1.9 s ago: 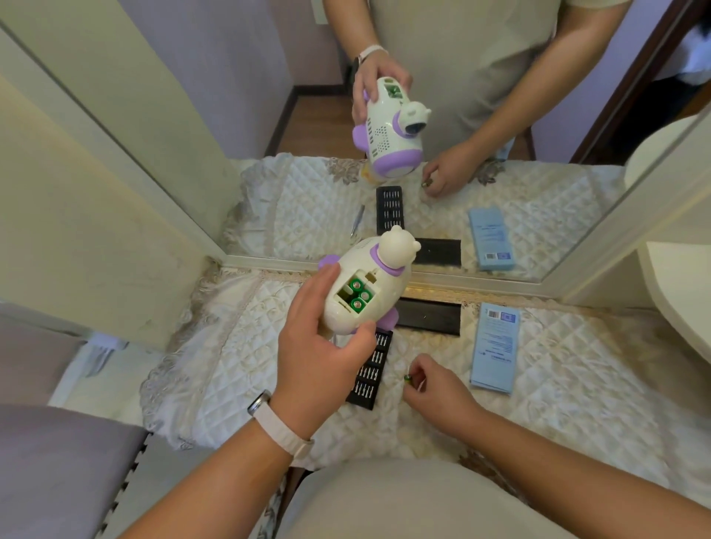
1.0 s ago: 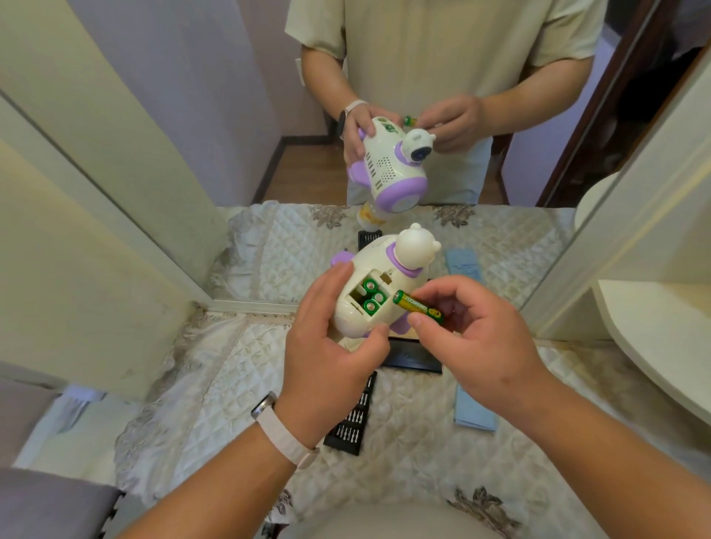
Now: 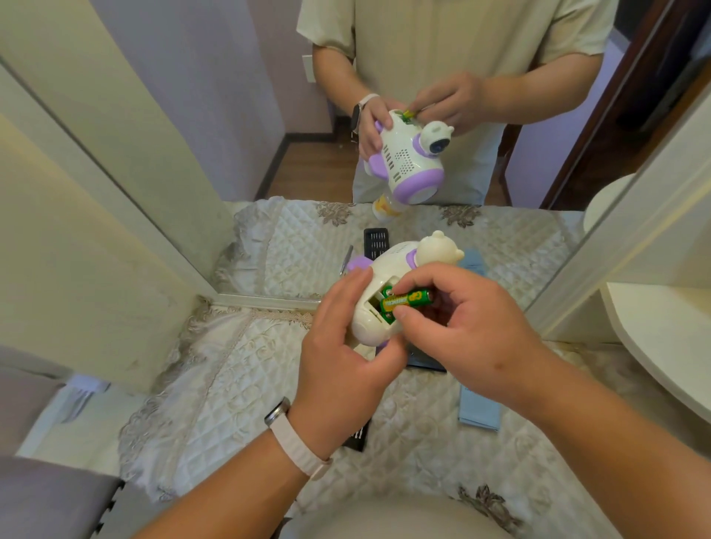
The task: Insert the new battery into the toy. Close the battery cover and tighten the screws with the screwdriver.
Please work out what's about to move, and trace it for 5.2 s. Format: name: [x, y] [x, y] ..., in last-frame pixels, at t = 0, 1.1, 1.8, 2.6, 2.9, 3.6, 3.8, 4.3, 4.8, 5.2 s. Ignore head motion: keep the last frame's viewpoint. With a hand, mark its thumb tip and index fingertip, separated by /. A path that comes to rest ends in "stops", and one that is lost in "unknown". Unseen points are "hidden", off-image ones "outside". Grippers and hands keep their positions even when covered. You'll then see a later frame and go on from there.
white and purple toy: [394, 278] [374, 292] [280, 315] [199, 311] [202, 300] [200, 279] [213, 281] [225, 270] stops
green AA battery: [407, 300] [376, 320] [251, 328] [183, 320] [185, 307] [180, 289] [191, 293] hidden hidden hidden
white battery cover with purple fin: hidden hidden hidden hidden [310, 344] [275, 327] [268, 312] [210, 290] [200, 295] [215, 297]
left hand: [396, 333]/[371, 268] [383, 353]/[358, 284] [277, 348]/[247, 305] [194, 338]/[184, 302] [190, 323]/[192, 292] [199, 316]/[177, 264] [210, 323]/[189, 265] [228, 323]/[204, 256] [231, 324]/[203, 258] [238, 321]/[191, 259]
right hand: [395, 310]/[392, 296] [362, 330]/[366, 318] [340, 359]/[342, 336] [321, 339]/[327, 343] [310, 340]/[314, 342] [271, 294]/[255, 305] [271, 296]/[243, 289] [219, 275]/[220, 265] [211, 280]/[197, 263] [195, 286]/[290, 244]

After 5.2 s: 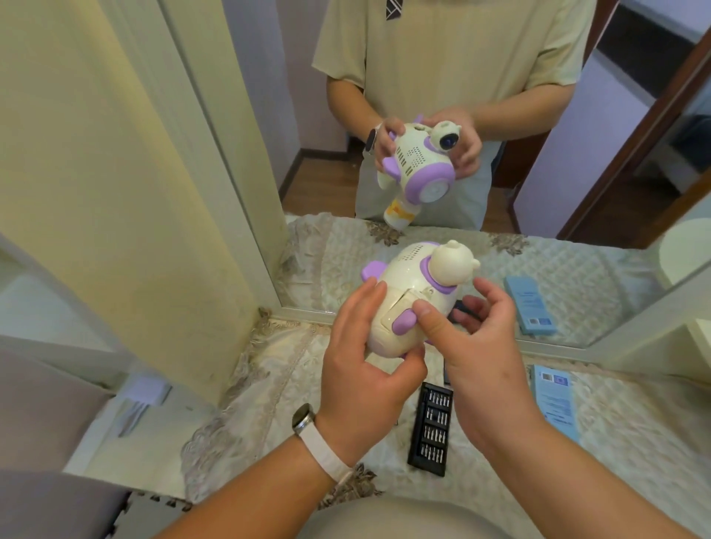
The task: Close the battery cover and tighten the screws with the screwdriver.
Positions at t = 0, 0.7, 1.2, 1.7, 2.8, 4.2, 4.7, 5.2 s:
white and purple toy: [413, 295] [435, 284] [441, 298] [434, 302] [379, 350] [358, 386] stops
white battery cover with purple fin: [404, 317] [419, 337] [430, 345] [427, 349] [374, 375] [367, 429] hidden hidden
silver screwdriver: [394, 404] [394, 404] [394, 404] [394, 404] [394, 404] [440, 410] [507, 424] [580, 414]
left hand: [416, 341]/[379, 278] [411, 309]/[400, 278] [425, 332]/[410, 279] [425, 331]/[402, 285] [370, 363]/[362, 337] [367, 407]/[346, 376] [407, 408]/[397, 388] [486, 376]/[479, 375]
right hand: [407, 306]/[470, 269] [425, 326]/[482, 243] [436, 337]/[482, 250] [440, 340]/[476, 253] [382, 361]/[403, 319] [442, 427]/[447, 434] [509, 440]/[515, 446] [583, 435]/[595, 444]

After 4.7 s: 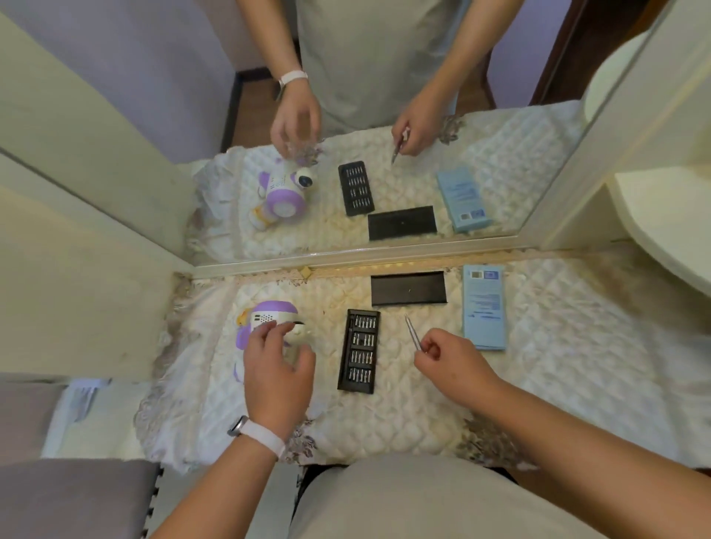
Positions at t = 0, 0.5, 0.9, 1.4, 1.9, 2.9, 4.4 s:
silver screwdriver: [414, 337] [489, 310] [488, 308] [488, 305] [445, 314] [287, 338] [246, 359]
tiny screw: hidden hidden hidden hidden [391, 293] [249, 335] [234, 343]
left hand: [304, 346]/[293, 328] [407, 290]/[403, 289] [407, 287]/[407, 287] [410, 280]/[411, 283] [391, 299]/[384, 292] [245, 341]/[229, 330] [226, 358]/[229, 335]
right hand: [416, 352]/[421, 357] [488, 332]/[497, 340] [489, 330]/[499, 336] [489, 326]/[499, 332] [454, 331]/[456, 336] [310, 340]/[301, 348] [266, 358]/[255, 369]

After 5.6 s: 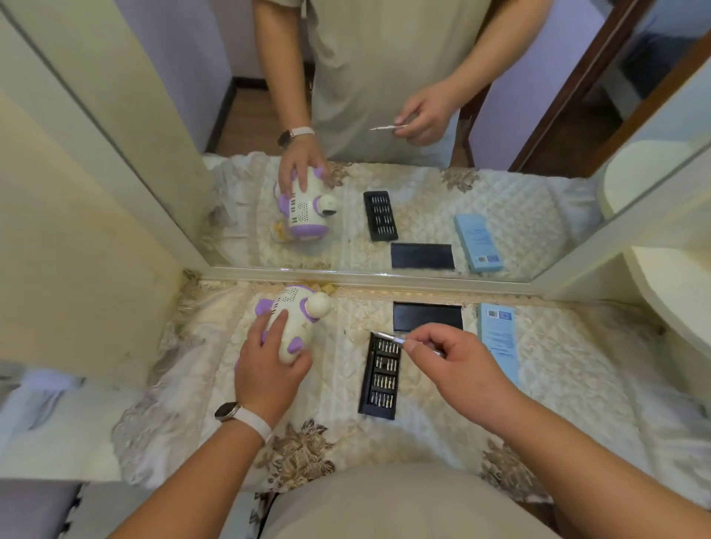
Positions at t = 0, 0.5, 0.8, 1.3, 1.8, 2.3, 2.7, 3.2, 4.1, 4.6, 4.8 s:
white and purple toy: [293, 319] [304, 229] [320, 129] [348, 74] [358, 103] [364, 95] [348, 103] [266, 130] [200, 117] stops
white battery cover with purple fin: [295, 342] [289, 256] [297, 167] [333, 147] [355, 189] [363, 175] [338, 177] [235, 201] [157, 180] [149, 175] [151, 177]
silver screwdriver: [407, 343] [409, 236] [495, 121] [585, 94] [581, 136] [622, 100] [624, 64] [373, 146] [222, 118] [212, 96] [245, 117]
tiny screw: [372, 332] [338, 224] [372, 102] [415, 66] [416, 112] [434, 92] [397, 54] [242, 136] [100, 106] [91, 95] [127, 107]
left hand: [307, 351]/[285, 316] [309, 274]/[279, 201] [323, 198]/[274, 59] [349, 169]/outside [347, 190]/[334, 13] [354, 184]/outside [334, 185]/[313, 14] [243, 210]/[202, 62] [178, 194]/[122, 51] [169, 189]/[107, 45] [173, 190]/[111, 47]
right hand: [406, 342]/[404, 355] [406, 242]/[405, 248] [481, 140]/[471, 141] [571, 122]/[554, 108] [550, 168]/[541, 141] [632, 112]/[590, 115] [667, 121]/[650, 73] [379, 127]/[386, 139] [193, 159]/[229, 121] [160, 122]/[247, 72] [231, 128]/[276, 110]

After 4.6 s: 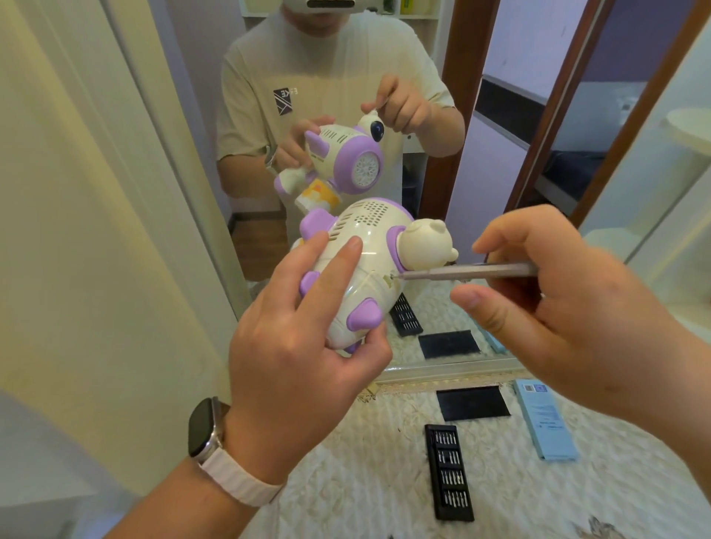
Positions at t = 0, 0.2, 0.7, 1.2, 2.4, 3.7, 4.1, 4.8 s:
white and purple toy: [367, 267] [369, 267] [374, 266] [378, 267] [375, 282] [371, 300] stops
white battery cover with purple fin: [366, 309] [367, 310] [372, 308] [376, 309] [375, 322] [366, 339] stops
silver screwdriver: [471, 272] [472, 277] [481, 276] [461, 288] [471, 287] [466, 307] [446, 308] [446, 304]
left hand: [368, 315]/[347, 243] [371, 316]/[350, 244] [375, 314]/[356, 242] [380, 316]/[360, 243] [378, 328]/[359, 258] [371, 345]/[350, 278] stops
right hand: [459, 287]/[475, 259] [473, 283]/[484, 272] [475, 291]/[488, 267] [478, 274]/[472, 253] [477, 306]/[463, 294] [450, 318]/[463, 301] [461, 288]/[488, 309] [451, 299]/[469, 302]

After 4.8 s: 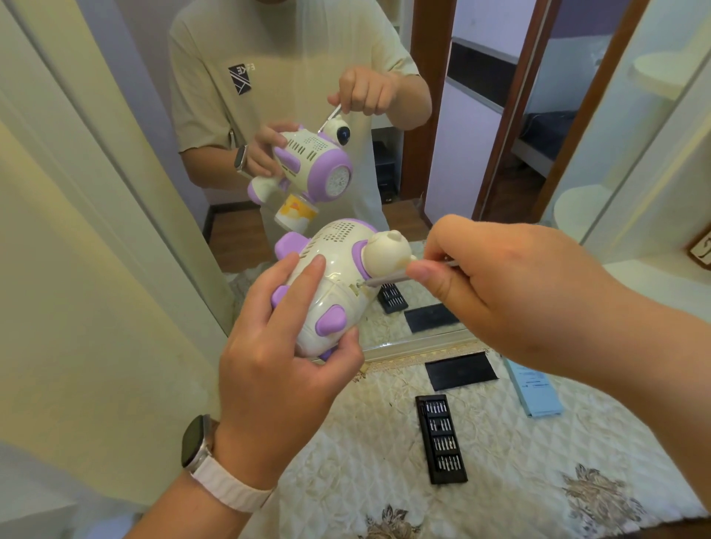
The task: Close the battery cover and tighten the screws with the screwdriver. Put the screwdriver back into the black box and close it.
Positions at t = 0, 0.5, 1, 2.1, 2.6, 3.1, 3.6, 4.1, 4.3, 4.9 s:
white and purple toy: [336, 282] [350, 295] [370, 380] [353, 433] stops
white battery cover with purple fin: [332, 316] [346, 326] [367, 403] [377, 464] stops
silver screwdriver: [405, 275] [419, 292] [465, 348] [501, 391] [499, 383] [525, 384] [513, 380] [433, 421] [429, 425] [424, 423]
left hand: [342, 325]/[314, 258] [357, 336]/[331, 274] [385, 411]/[357, 369] [405, 467]/[370, 446] [488, 399]/[493, 390] [512, 379]/[516, 376] [515, 390]/[519, 376] [437, 436]/[437, 424] [430, 438]/[431, 431] [429, 432]/[424, 428]
right hand: [407, 268]/[431, 271] [432, 285]/[446, 293] [475, 357]/[480, 373] [511, 400]/[513, 410] [505, 385]/[511, 399] [522, 360]/[523, 366] [518, 356]/[519, 358] [463, 405]/[462, 406] [446, 422]/[444, 422] [438, 423]/[439, 421]

